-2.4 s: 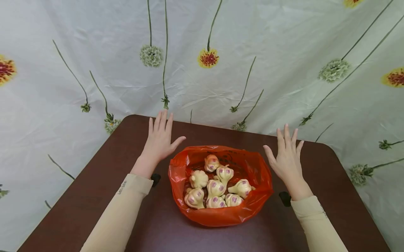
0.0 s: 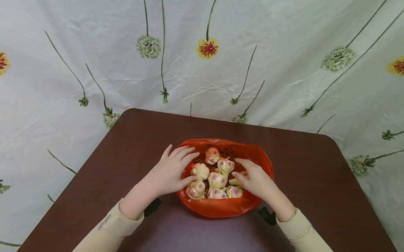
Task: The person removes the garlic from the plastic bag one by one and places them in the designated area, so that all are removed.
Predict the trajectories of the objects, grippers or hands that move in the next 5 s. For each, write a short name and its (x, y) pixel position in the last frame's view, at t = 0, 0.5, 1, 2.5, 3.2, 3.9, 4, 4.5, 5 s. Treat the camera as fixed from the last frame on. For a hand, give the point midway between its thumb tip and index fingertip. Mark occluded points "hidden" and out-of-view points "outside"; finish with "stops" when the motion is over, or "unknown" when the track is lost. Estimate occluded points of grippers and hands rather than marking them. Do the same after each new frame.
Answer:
white garlic bulb with purple marks: (239, 180) (242, 179) (243, 179) (247, 160) (280, 163) (275, 169) stops
left hand: (190, 166) (181, 170) stops
right hand: (226, 166) (231, 174) (232, 177) (238, 158) (272, 159) (265, 168) (265, 168) (270, 153) (225, 167)

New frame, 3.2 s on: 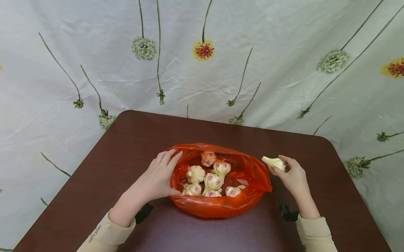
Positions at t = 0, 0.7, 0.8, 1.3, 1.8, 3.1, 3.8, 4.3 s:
white garlic bulb with purple marks: (276, 165) (271, 171) stops
white garlic bulb with purple marks: (233, 192) (233, 192) (233, 192) (233, 192) (233, 192) (233, 194) (235, 180) (267, 157)
right hand: (268, 161) (261, 170) (262, 170) (267, 155) (221, 169) (220, 194) (223, 177) (258, 155)

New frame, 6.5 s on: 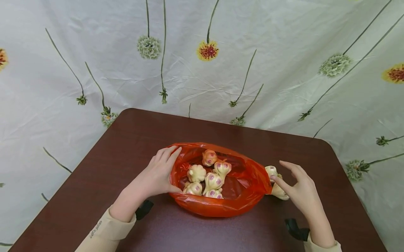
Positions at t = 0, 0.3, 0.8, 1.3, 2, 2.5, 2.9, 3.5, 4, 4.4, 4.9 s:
white garlic bulb with purple marks: (222, 168) (222, 168) (222, 168) (222, 168) (222, 169) (226, 169) (230, 167) (258, 163) (284, 180) (275, 197) (268, 205)
right hand: (267, 170) (247, 168) (217, 169) (211, 161) (210, 166) (216, 167) (219, 163) (247, 161) (275, 178) (265, 194) (258, 201)

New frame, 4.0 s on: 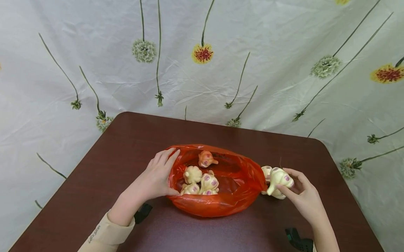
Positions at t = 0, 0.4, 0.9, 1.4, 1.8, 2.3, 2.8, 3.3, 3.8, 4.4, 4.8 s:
white garlic bulb with purple marks: (280, 179) (272, 196) (264, 205) (263, 206) (265, 209) stops
right hand: (271, 178) (262, 193) (255, 201) (259, 200) (262, 189) (233, 162) (199, 158) (197, 159) (197, 157) (199, 161) (203, 160)

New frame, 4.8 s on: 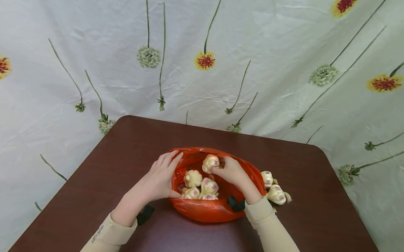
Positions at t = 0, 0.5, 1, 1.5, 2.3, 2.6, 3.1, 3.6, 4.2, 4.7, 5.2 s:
white garlic bulb with purple marks: (211, 165) (218, 168) (270, 172) (292, 200) (284, 213) stops
right hand: (204, 164) (212, 166) (264, 171) (288, 200) (279, 211) (283, 204) (258, 182) (224, 163) (196, 163) (197, 177) (198, 183)

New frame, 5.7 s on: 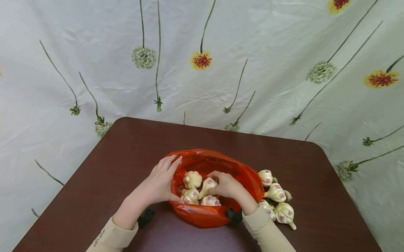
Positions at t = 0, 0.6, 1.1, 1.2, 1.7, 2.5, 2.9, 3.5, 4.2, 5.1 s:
white garlic bulb with purple marks: (209, 185) (212, 181) (228, 173) (239, 173) (291, 189) (295, 191) (291, 190) (288, 188) stops
right hand: (198, 185) (204, 177) (221, 171) (231, 171) (283, 184) (291, 186) (286, 187) (287, 177) (259, 154) (190, 164)

